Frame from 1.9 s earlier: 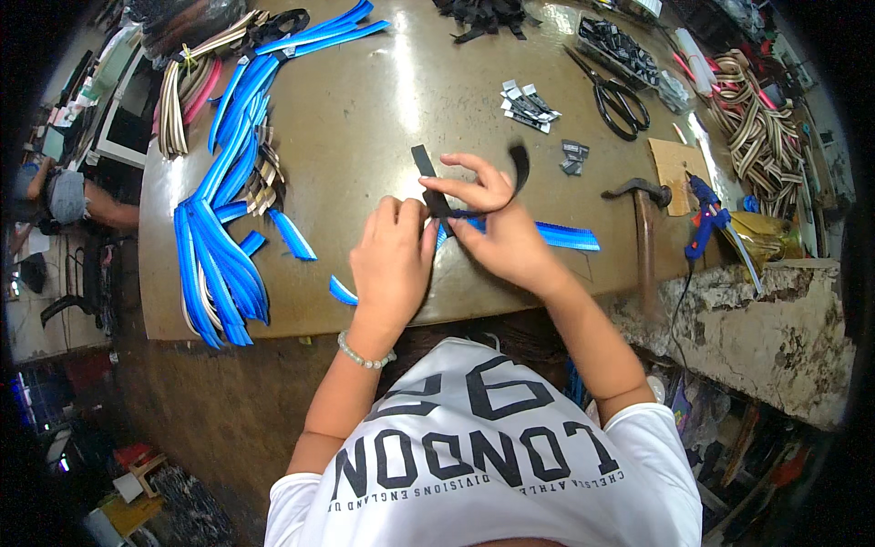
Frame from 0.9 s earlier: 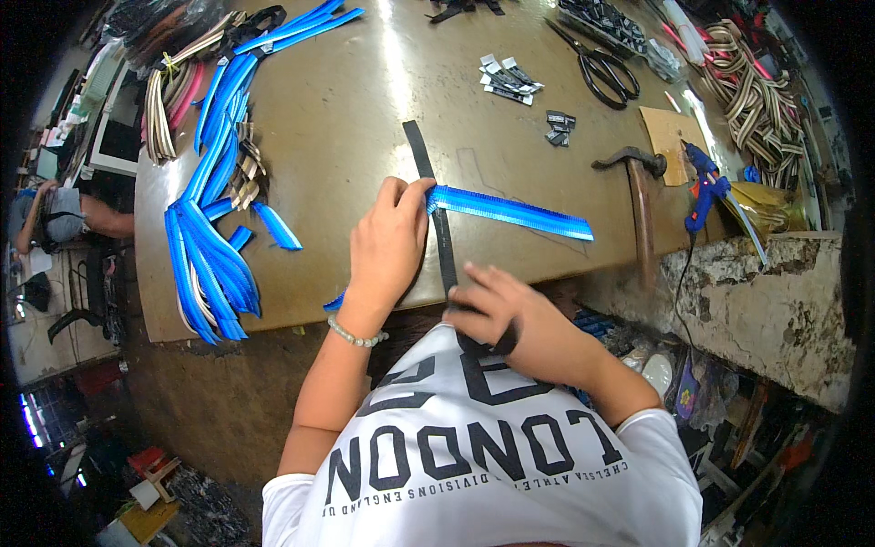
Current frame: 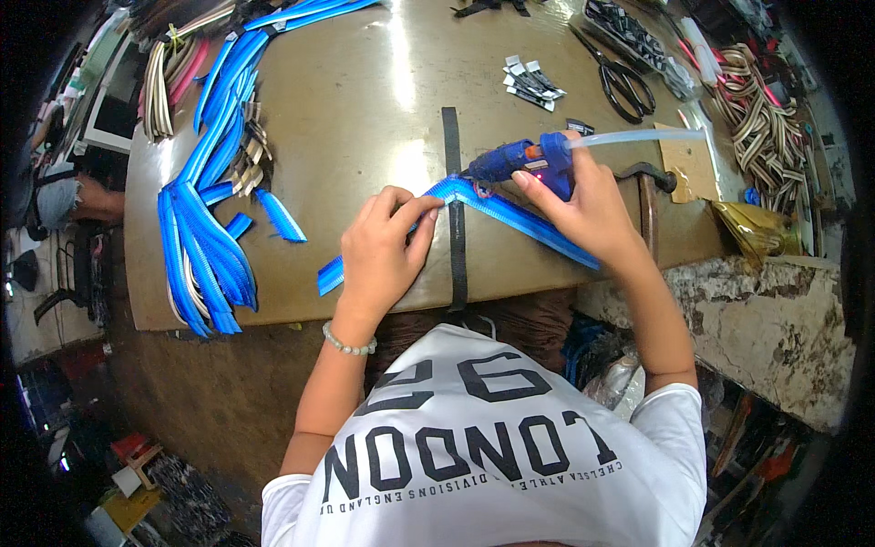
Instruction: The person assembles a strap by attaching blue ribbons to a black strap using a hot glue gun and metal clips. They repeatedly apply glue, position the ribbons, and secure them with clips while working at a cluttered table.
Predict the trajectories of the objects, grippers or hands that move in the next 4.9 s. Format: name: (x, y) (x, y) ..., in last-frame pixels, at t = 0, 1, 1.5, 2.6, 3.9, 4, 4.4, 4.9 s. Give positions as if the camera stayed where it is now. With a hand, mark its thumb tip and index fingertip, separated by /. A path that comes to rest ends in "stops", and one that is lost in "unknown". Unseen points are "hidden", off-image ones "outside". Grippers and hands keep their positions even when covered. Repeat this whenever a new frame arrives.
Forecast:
blue hot glue gun: (526, 161) (720, 203) (723, 218) stops
small fabric label: hidden hidden (470, 231) (465, 249) (460, 191) (461, 192) (456, 190) (463, 196)
left hand: (430, 215)/(434, 208) (338, 204)/(370, 154) (450, 241)/(445, 206) (449, 246)/(443, 231) (448, 187)/(427, 187) (446, 185)/(425, 180) (435, 238)/(439, 215) (444, 196)/(432, 189)
right hand: (524, 184)/(544, 149) (714, 198)/(720, 220) (483, 225)/(478, 219) (476, 251)/(466, 254) (467, 197)/(480, 203) stops

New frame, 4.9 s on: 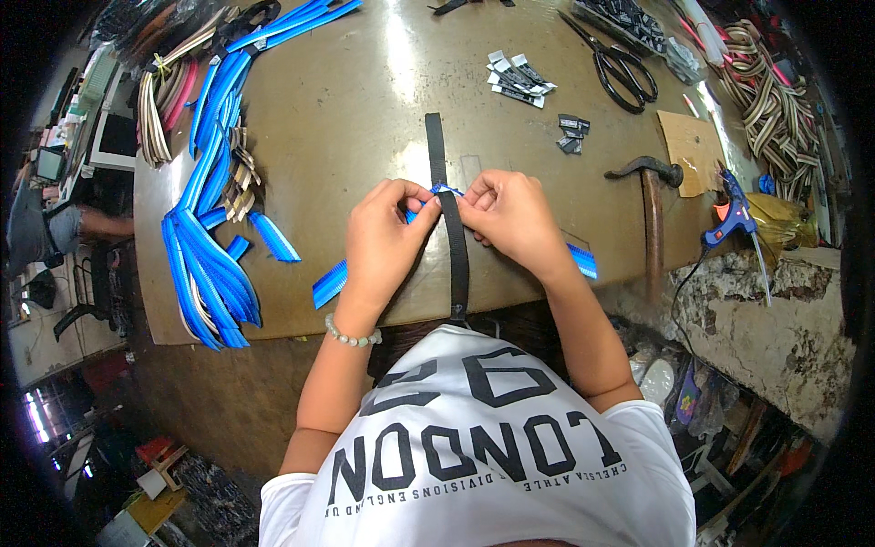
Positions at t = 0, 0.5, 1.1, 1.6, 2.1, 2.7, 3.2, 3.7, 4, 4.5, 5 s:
wooden-handled claw hammer: (652, 205) (652, 205) (657, 205) (459, 213) (668, 191) (658, 182) (655, 184) (646, 193) stops
black fabric strap: (454, 232) (454, 189) (436, 164) (436, 164) (451, 180) outside hidden hidden hidden hidden hidden
V-shaped blue ribbon: (443, 191) (440, 202) (433, 218) (416, 226) (440, 226) (296, 21) hidden hidden hidden hidden hidden
small fabric label: (452, 205) (460, 212) (460, 212) (458, 222) (456, 232) hidden hidden hidden hidden hidden hidden
black fabric strap: hidden hidden hidden hidden hidden hidden hidden (435, 85) (402, 177) (419, 162) (416, 171)
left hand: (434, 206)/(421, 199) (441, 207)/(421, 205) (420, 222)/(424, 202) (400, 217)/(394, 205) (426, 228)/(422, 216) (244, 56)/(250, 46) outside (393, 106)/(401, 116) (382, 255)/(379, 259) (430, 295)/(425, 242) (434, 294)/(424, 235)
right hand: (456, 207)/(469, 205) (453, 152)/(442, 149) (649, 206)/(658, 212) (460, 237)/(484, 228) (662, 192)/(679, 196) (649, 190)/(670, 192) (647, 192)/(667, 193) (503, 163)/(465, 161) (416, 93)/(406, 102) (391, 45)/(416, 31) (735, 240)/(730, 258)

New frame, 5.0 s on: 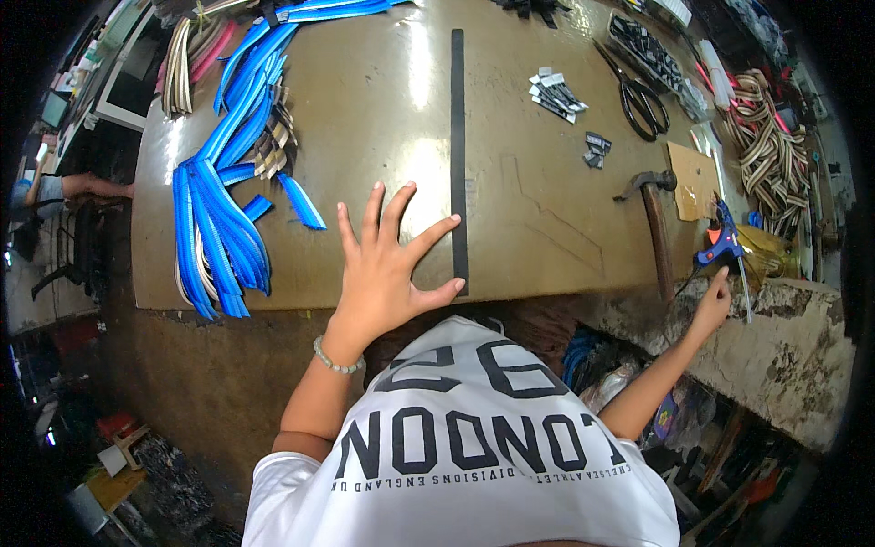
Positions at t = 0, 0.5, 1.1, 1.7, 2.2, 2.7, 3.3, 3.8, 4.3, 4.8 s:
blue hot glue gun: (725, 238) (728, 213) (518, 176) (501, 173) (720, 212) (719, 213) (719, 213) (719, 213) (719, 213) (720, 220)
V-shaped blue ribbon: hidden hidden hidden hidden hidden (188, 165) (458, 174) (459, 182) (450, 181) (458, 180)
left hand: (453, 281)/(454, 222) (454, 287)/(453, 227) (458, 293)/(456, 231) (456, 291)/(455, 229) (206, 162)/(186, 160) (173, 147)/(167, 149) (455, 172)/(445, 160) (448, 182)/(435, 174) (366, 211)/(379, 175) (435, 208)/(449, 185)
right hand: (723, 265)/(716, 282) (716, 205)/(736, 215) (528, 201)/(547, 159) (528, 196)/(522, 154) (707, 228)/(711, 256) (707, 228)/(701, 227) (473, 175)/(474, 162) (476, 187)/(477, 176) (464, 202)/(460, 176) (718, 229)/(725, 243)

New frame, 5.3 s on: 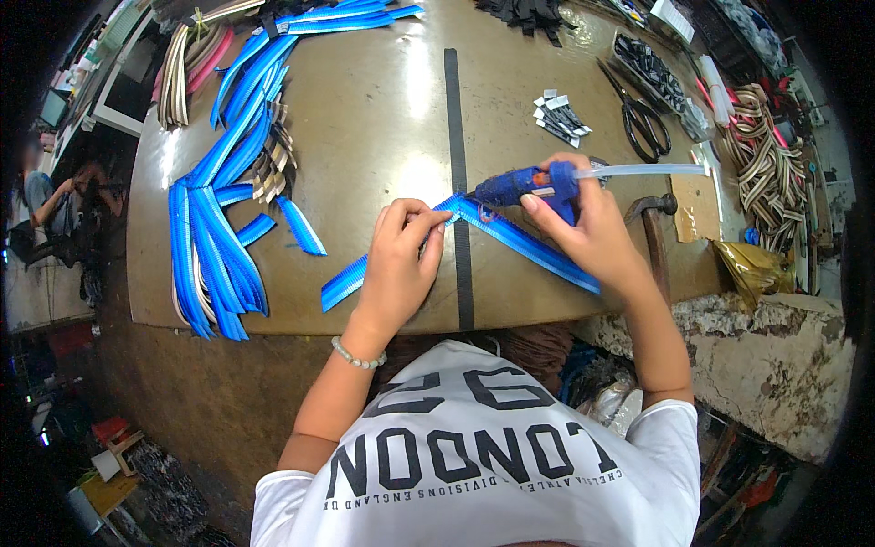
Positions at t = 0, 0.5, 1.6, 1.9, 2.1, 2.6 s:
blue hot glue gun: (533, 186) (528, 213) (721, 254) stops
V-shaped blue ribbon: (458, 204) (458, 202) (453, 201) (453, 201) (453, 201) (460, 225)
left hand: (437, 231)/(443, 218) (439, 227)/(443, 215) (324, 498)/(323, 475) (303, 433)/(306, 424) (340, 462)/(344, 447) (443, 257)/(444, 238)
right hand: (528, 205)/(545, 167) (524, 228)/(545, 184) (632, 151)/(636, 148) (594, 166)/(595, 151) (600, 163)/(596, 152) (513, 254)/(509, 233)

